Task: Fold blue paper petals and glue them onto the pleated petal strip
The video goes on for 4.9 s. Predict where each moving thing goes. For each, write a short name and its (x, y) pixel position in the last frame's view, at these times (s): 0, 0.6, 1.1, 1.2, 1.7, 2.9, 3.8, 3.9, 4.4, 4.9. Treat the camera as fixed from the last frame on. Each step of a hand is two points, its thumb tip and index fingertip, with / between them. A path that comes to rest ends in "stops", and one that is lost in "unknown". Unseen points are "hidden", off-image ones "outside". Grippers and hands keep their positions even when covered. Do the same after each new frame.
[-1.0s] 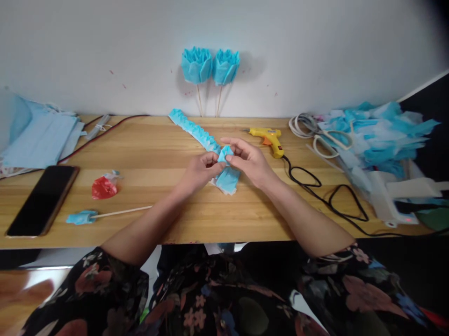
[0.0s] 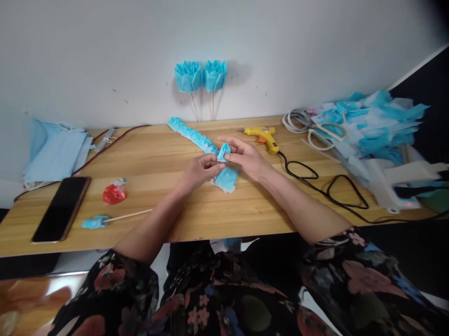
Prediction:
left hand: (226, 164)/(219, 166) (215, 157)/(211, 160) (216, 158)/(212, 160) (218, 158)/(213, 160) (219, 159)/(213, 160) (208, 149)/(203, 154) (222, 162)/(218, 165) (223, 163)/(218, 165) (227, 164)/(220, 168) (226, 168)/(218, 172)
right hand: (222, 157)/(216, 141) (223, 153)/(219, 139) (220, 158)/(220, 160) (220, 158)/(221, 161) (223, 157)/(223, 162) (240, 132)/(238, 141) (224, 152)/(216, 145) (221, 157)/(214, 148) (221, 153)/(216, 145) (217, 159)/(213, 146)

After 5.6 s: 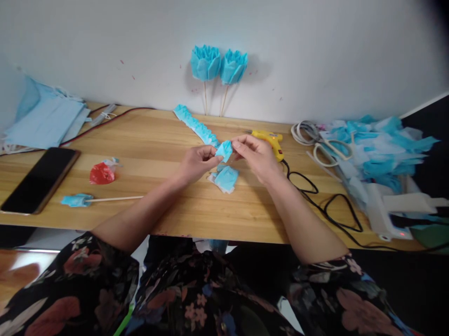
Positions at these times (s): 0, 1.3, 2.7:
folded blue paper petal: (224, 150) (238, 159) (238, 159)
yellow hot glue gun: (271, 140) (270, 141) (258, 147)
left hand: (225, 159)/(217, 162) (214, 150)/(215, 156) unknown
right hand: (230, 141)/(229, 147) (269, 144)/(277, 150) (254, 150)/(253, 163)

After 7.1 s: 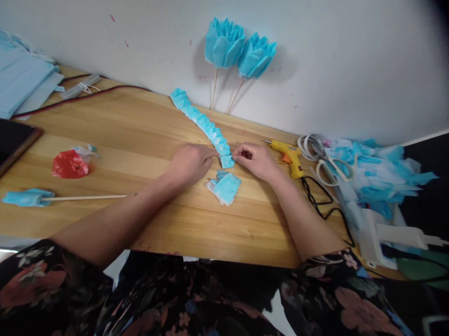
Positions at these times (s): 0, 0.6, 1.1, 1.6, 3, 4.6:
folded blue paper petal: (227, 161) (228, 161) (227, 162) (225, 161) (219, 167) (219, 167)
left hand: (208, 155)/(219, 156) (214, 162)/(221, 163) (215, 162)/(222, 163) (212, 159)/(219, 162) (215, 156)/(214, 162) outside
right hand: (232, 157)/(233, 159) (235, 154)/(234, 152) (234, 156)/(223, 151) (232, 155)/(223, 150) (262, 153)/(262, 156) (257, 148)/(254, 143)

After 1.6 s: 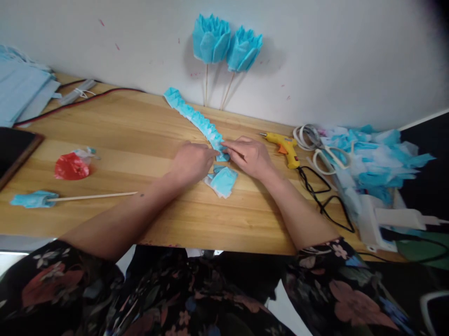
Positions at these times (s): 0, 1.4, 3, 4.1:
left hand: (208, 155)/(216, 157) (211, 151)/(211, 157) outside (171, 165)/(180, 149)
right hand: (228, 150)/(219, 146) (257, 145)/(257, 148) (251, 140)/(248, 136) (243, 144)/(240, 147)

